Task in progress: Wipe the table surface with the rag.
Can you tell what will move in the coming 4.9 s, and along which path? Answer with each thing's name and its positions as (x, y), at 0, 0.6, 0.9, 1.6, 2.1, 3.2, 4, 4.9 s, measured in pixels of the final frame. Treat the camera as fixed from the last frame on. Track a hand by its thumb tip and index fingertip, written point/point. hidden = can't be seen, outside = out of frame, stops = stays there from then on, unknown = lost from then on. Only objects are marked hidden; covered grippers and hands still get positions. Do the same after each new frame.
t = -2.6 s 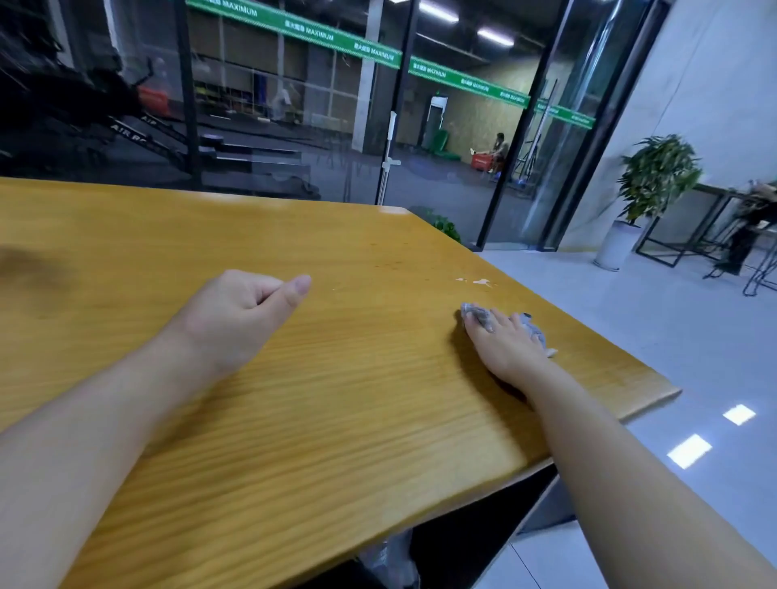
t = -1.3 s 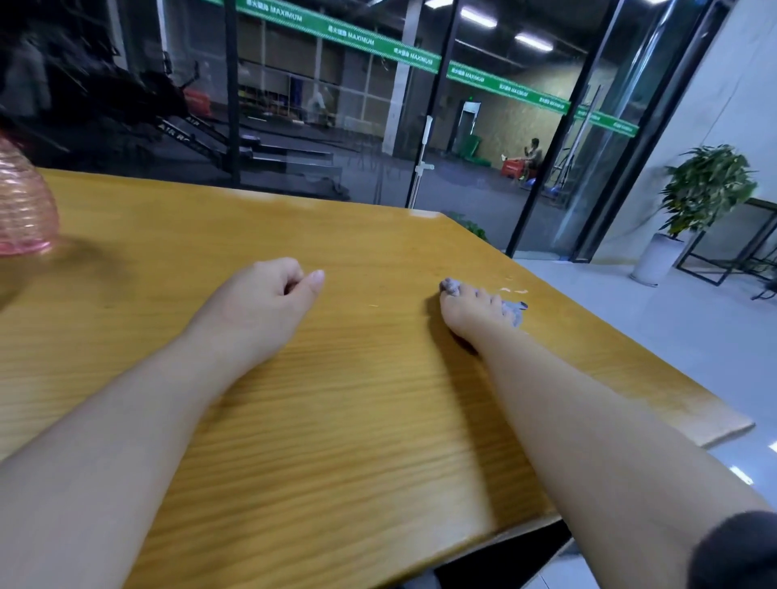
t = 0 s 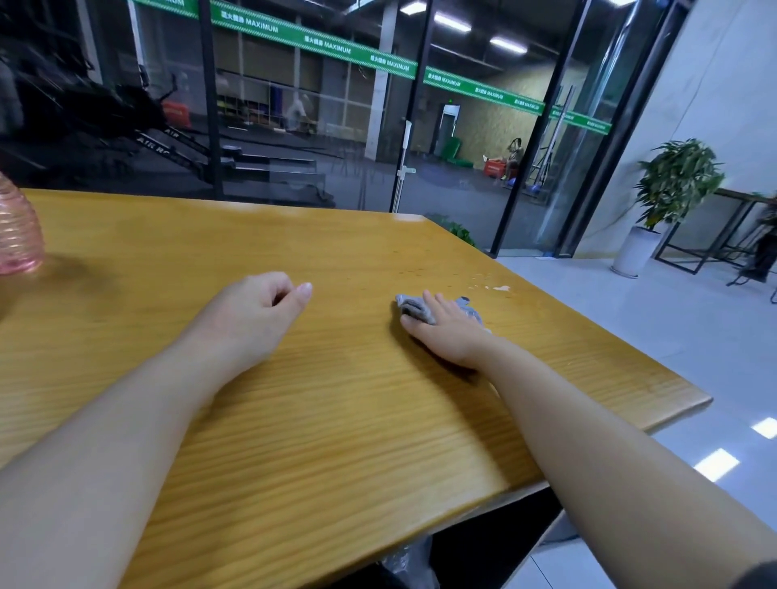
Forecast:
gray striped rag: (437, 312) (330, 333) (344, 379) (455, 330) (643, 296) (549, 293) (432, 291) (507, 268)
left hand: (308, 280)/(283, 316) (305, 277)/(285, 310) (315, 282)/(299, 310) (343, 306)/(337, 319) (356, 319)/(353, 332) (375, 343)/(377, 335) (366, 337)/(375, 321) (384, 303)/(380, 293)
right hand: (401, 318)/(422, 290) (293, 360)/(297, 324) (338, 418)/(313, 364) (472, 291)/(461, 307) (605, 305)/(632, 288) (523, 286)/(548, 293) (420, 294)/(414, 288) (509, 259)/(499, 287)

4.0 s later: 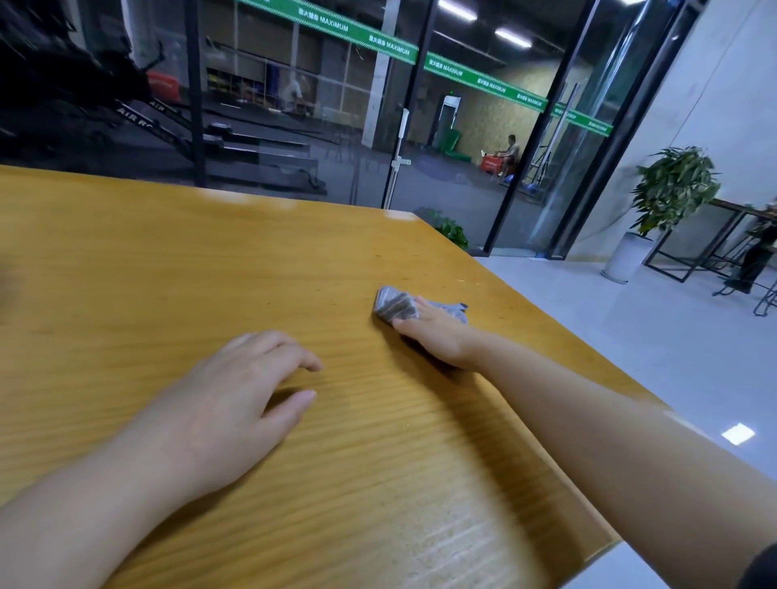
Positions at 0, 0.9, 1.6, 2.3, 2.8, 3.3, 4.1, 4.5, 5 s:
gray striped rag: (415, 311) (502, 283) (456, 263) (334, 307) (464, 242) (473, 266) (386, 245) (343, 265) (359, 298)
left hand: (320, 385)/(335, 361) (348, 338)/(346, 319) (307, 333)/(315, 336) (282, 290)/(287, 301) (271, 301)/(279, 312) (279, 315)/(285, 327) (281, 336)/(291, 338) (278, 310)/(285, 325) (273, 305)/(281, 309)
right hand: (400, 315)/(394, 304) (506, 273)/(492, 303) (438, 255)/(445, 262) (341, 305)/(340, 327) (468, 240)/(460, 262) (449, 258)/(455, 263) (366, 245)/(376, 240) (328, 272)/(327, 254) (362, 268)/(348, 296)

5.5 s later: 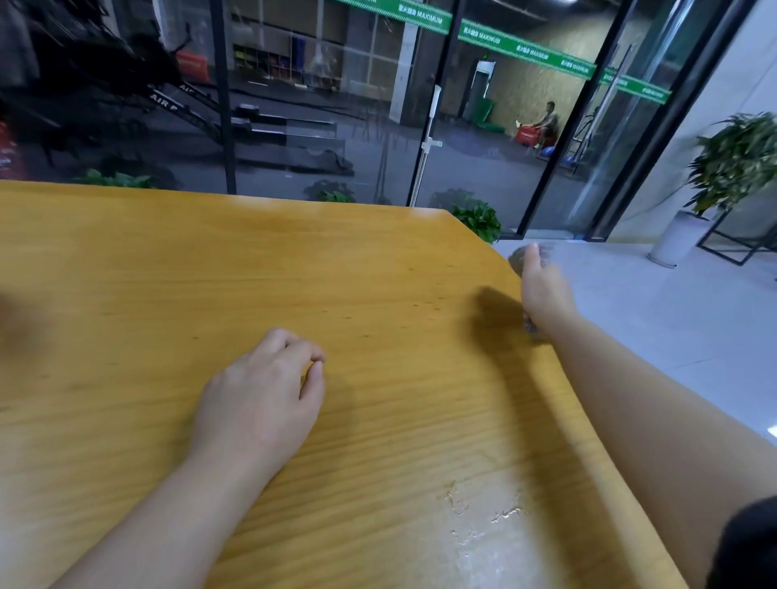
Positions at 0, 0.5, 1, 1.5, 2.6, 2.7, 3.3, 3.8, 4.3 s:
gray striped rag: (529, 273) (492, 298) (469, 331) (577, 306) (533, 287) (529, 285) (462, 295) (428, 375) (535, 410)
left hand: (315, 356)/(323, 354) (322, 358)/(327, 355) (335, 368)/(336, 359) (336, 393)/(335, 396) (337, 394)/(343, 397) (338, 394)/(344, 396) (337, 373)/(344, 376) (334, 386)/(336, 355) (410, 436)/(413, 412)
right hand: (535, 243)/(519, 283) (457, 300)/(471, 286) (473, 307)/(460, 331) (560, 294)/(556, 297) (502, 276)/(517, 273) (495, 274)/(511, 272) (428, 295)/(439, 280) (398, 394)/(381, 352) (571, 366)/(528, 393)

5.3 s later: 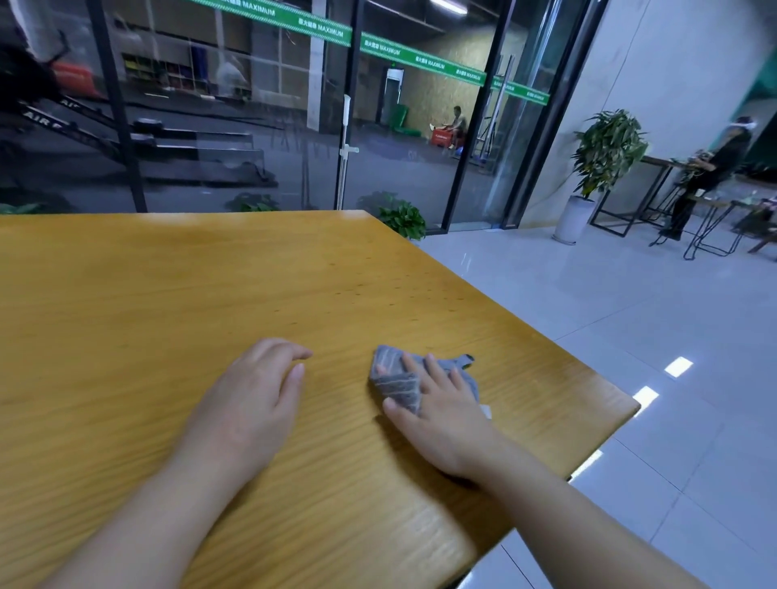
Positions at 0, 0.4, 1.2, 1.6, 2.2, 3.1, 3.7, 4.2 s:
gray striped rag: (419, 380) (343, 392) (441, 406) (318, 413) (378, 313) (421, 335) (463, 285) (407, 263)
left hand: (307, 366)/(315, 354) (251, 344)/(266, 333) (258, 343)/(271, 333) (243, 334)/(257, 326) (235, 345)/(251, 334) (263, 359)/(278, 347) (298, 374)/(316, 354) (303, 371)/(315, 369)
right hand: (386, 396)/(392, 361) (319, 390)/(296, 382) (405, 421)/(391, 380) (284, 453)/(258, 403) (358, 321)/(361, 302) (405, 348)/(396, 323) (447, 284)/(446, 286) (386, 262)/(400, 255)

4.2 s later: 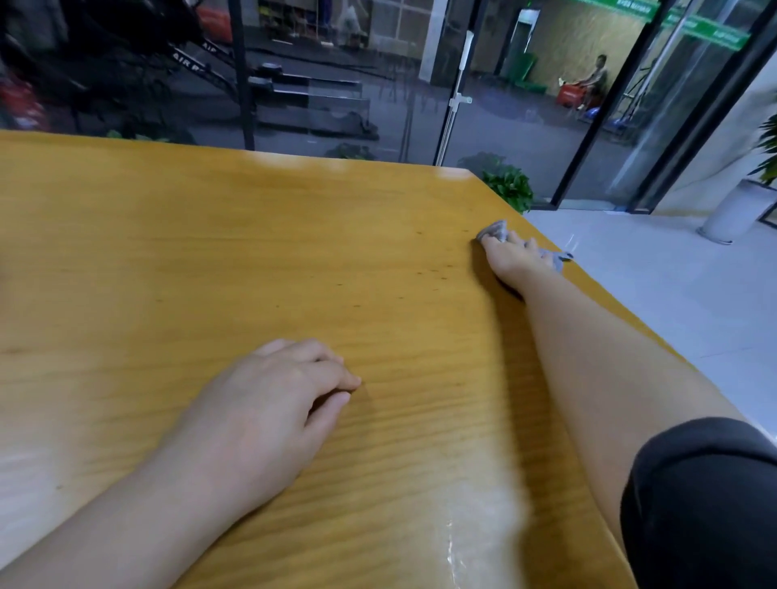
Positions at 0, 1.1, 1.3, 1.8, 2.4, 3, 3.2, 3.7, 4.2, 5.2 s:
gray striped rag: (516, 244) (428, 261) (463, 244) (396, 214) (301, 256) (322, 304) (334, 284) (358, 240) (260, 211) (214, 459)
left hand: (350, 384)/(368, 380) (244, 337)/(248, 309) (263, 334)/(261, 298) (271, 367)/(247, 342) (264, 323)/(229, 302) (131, 363)/(103, 349) (21, 414)/(31, 393) (1, 383)/(15, 377) outside/(3, 366) outside
right hand: (488, 240)/(508, 232) (413, 265)/(413, 249) (441, 240)/(454, 234) (362, 207)/(386, 205) (271, 271)/(289, 238) (307, 310)/(306, 285) (317, 263)/(326, 285) (324, 225)/(355, 229) (214, 213)/(245, 201) (208, 516)/(154, 470)

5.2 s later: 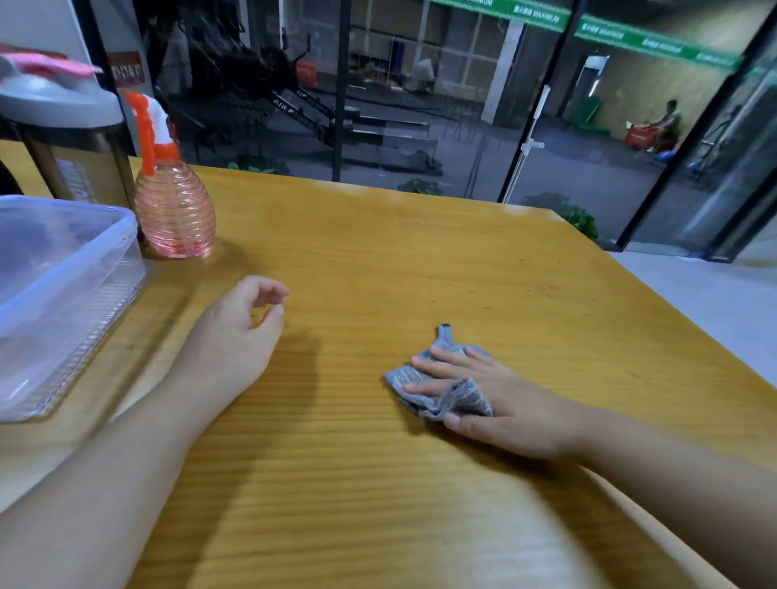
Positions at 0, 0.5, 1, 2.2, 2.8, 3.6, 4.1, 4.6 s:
gray striped rag: (439, 381) (431, 344) (379, 415) (510, 328) (569, 281) (446, 264) (463, 271) (469, 234)
left hand: (278, 304)/(290, 293) (266, 293)/(276, 290) (286, 298)/(296, 297) (344, 336)/(358, 328) (358, 344)/(375, 334) (352, 333)/(366, 326) (337, 337)/(353, 325) (324, 336)/(343, 329)
right hand: (440, 412)/(400, 385) (438, 316)/(410, 346) (357, 458)/(327, 409) (484, 334)/(477, 314) (577, 255)/(558, 285) (418, 268)/(425, 256) (453, 271)/(453, 268) (444, 228)/(466, 229)

